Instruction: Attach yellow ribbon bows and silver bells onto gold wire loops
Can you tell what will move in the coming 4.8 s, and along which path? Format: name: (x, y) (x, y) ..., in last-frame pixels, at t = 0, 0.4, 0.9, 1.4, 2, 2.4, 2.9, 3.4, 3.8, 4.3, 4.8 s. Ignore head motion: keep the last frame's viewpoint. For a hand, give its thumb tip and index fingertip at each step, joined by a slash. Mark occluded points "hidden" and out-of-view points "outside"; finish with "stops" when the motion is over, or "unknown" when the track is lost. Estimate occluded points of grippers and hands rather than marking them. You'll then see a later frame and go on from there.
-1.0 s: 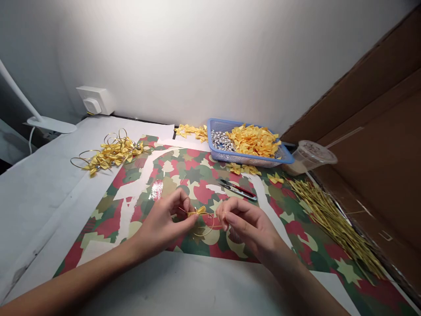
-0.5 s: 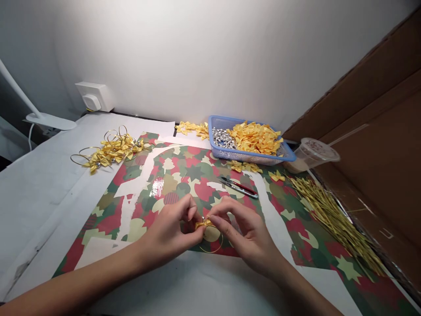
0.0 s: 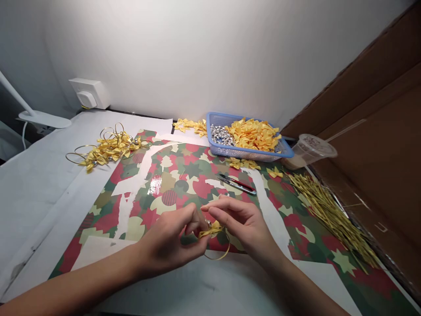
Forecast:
yellow ribbon bow with silver bell on a gold wire loop: (213, 230) (207, 220) (199, 211) (200, 213) (202, 216) (196, 210) (196, 210) (197, 213) (196, 215) (197, 216) (200, 216)
left hand: (199, 233)/(186, 235) (199, 224)/(178, 228) (194, 213)/(176, 215) (195, 216)/(181, 217) (196, 222)/(182, 223) (192, 213)/(178, 215) (191, 214)/(179, 215) (192, 216)/(183, 217) (191, 218)/(187, 217) (194, 220)/(194, 215) (193, 221)/(196, 217)
right hand: (210, 208)/(203, 213) (222, 198)/(222, 207) (217, 220)/(215, 225) (213, 229)/(203, 240) (217, 221)/(234, 241) (205, 221)/(203, 221) (211, 218)/(202, 212) (213, 216)/(204, 222) (210, 220)/(207, 229) (210, 217)/(203, 222) (212, 212)/(205, 216)

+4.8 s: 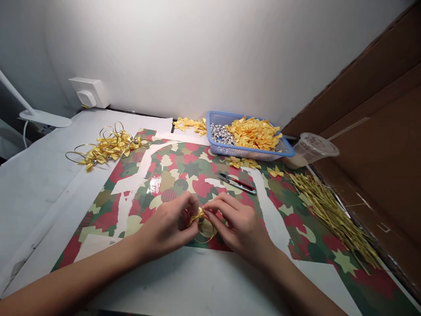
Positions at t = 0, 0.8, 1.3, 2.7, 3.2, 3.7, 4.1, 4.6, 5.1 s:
yellow ribbon bow with silver bell on a gold wire loop: (199, 215) (199, 211) (200, 216) (196, 210) (197, 205) (189, 211) (191, 223) (196, 219) (198, 214)
left hand: (192, 221)/(195, 216) (199, 212)/(189, 203) (201, 219)/(194, 209) (195, 210)/(189, 205) (196, 206)/(181, 197) (196, 218)/(179, 199) (197, 230)/(187, 200) (201, 219)/(189, 196) (201, 213)/(191, 191)
right hand: (211, 211)/(204, 215) (212, 220)/(205, 228) (212, 207)/(211, 211) (207, 218)/(198, 220) (205, 217)/(194, 220) (194, 220)/(196, 223) (194, 223)/(194, 220) (201, 215)/(200, 218) (202, 208)/(201, 211)

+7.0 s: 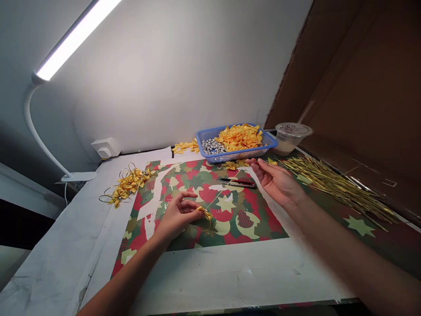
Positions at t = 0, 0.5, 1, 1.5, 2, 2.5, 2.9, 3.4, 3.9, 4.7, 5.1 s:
left hand: (206, 210)/(197, 199) (209, 213)/(199, 200) (203, 210)/(194, 199) (205, 212)/(195, 199) (204, 215)/(196, 201) (207, 213)/(198, 200) (207, 213)/(201, 199) (205, 211)/(202, 200) (209, 213)/(201, 202) (205, 218)/(207, 218) (205, 218)/(206, 221)
right hand: (254, 160)/(258, 159) (254, 158)/(259, 159) (230, 201)/(237, 203) (210, 224)/(207, 219) (210, 216)/(212, 224) (210, 217)/(207, 222) (210, 219)/(212, 224) stops

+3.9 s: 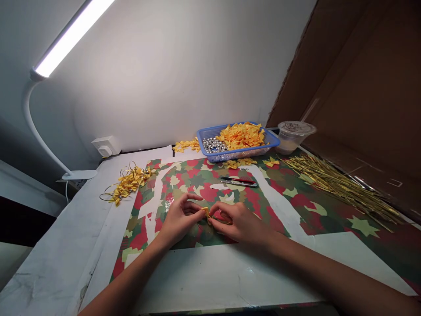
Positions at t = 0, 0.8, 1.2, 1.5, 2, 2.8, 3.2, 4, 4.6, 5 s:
yellow ribbon bow with silver bell on a gold wire loop: (208, 214) (208, 220) (208, 221) (209, 224) (209, 235) (211, 241) (210, 231) (213, 220) (209, 217) (210, 215)
red-handled thread snips: (240, 182) (240, 182) (240, 182) (240, 182) (240, 182) (240, 182) (240, 182) (240, 182) (233, 190) (227, 195)
left hand: (210, 212)/(202, 201) (206, 217)/(208, 217) (206, 217)/(207, 220) (207, 220)/(207, 224) (211, 232)/(210, 234) (211, 239)/(209, 240) (212, 226)/(204, 228) (211, 217)/(217, 217) (211, 216)/(214, 211) (212, 215)/(215, 204)
right hand: (211, 219)/(212, 221) (214, 219)/(212, 222) (213, 219)/(213, 223) (213, 221)/(212, 225) (215, 232)/(215, 236) (216, 237)/(219, 240) (223, 216)/(222, 220) (235, 184)/(232, 178) (235, 192)/(241, 192) (234, 192)/(227, 195)

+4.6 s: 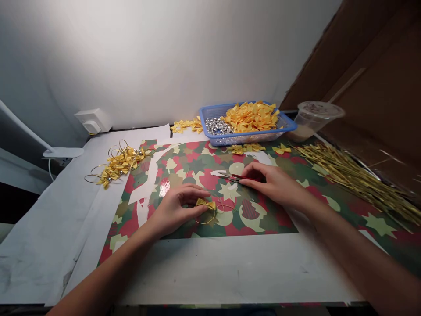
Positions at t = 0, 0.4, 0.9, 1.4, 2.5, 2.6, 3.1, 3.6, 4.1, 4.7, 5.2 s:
red-handled thread snips: (237, 178) (233, 184) (229, 187) (226, 197) (226, 201) stops
left hand: (208, 206)/(212, 201) (209, 204)/(213, 193) (205, 203)/(210, 186) stops
right hand: (237, 180)/(243, 180) (239, 181)/(228, 183) (231, 189)/(229, 192) (226, 201)/(225, 198) (228, 207)/(222, 203) (227, 208)/(221, 203) (225, 209)/(219, 208) (223, 207)/(222, 207) (221, 208)/(221, 208) stops

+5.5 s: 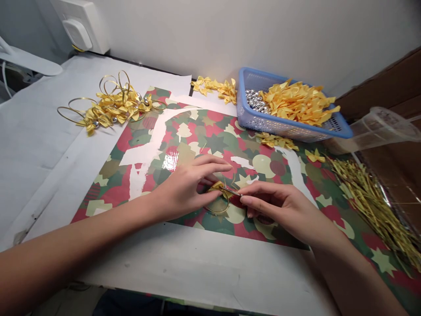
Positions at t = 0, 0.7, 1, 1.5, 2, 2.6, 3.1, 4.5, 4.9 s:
yellow ribbon bow with silver bell on a gold wire loop: (218, 189) (218, 188) (219, 188) (217, 189) (218, 191) (235, 185) (243, 196) (245, 177) (229, 191)
red-handled thread snips: (245, 197) (259, 179) (256, 175) (269, 181) (285, 188) hidden hidden hidden hidden
left hand: (217, 190)/(235, 174) (215, 187)/(237, 163) (214, 188)/(241, 149) (214, 190)/(241, 152) (211, 186)/(235, 160) (234, 180)/(229, 176) (245, 208)/(236, 176) (231, 171)/(217, 172) (224, 194)/(222, 182)
right hand: (241, 198)/(234, 203) (253, 183)/(250, 174) (254, 178)/(248, 167) (236, 185)/(228, 178) (228, 195)/(228, 198) (250, 188)/(242, 194) (268, 195)/(249, 196) (268, 189)/(251, 174) (251, 202)/(235, 197)

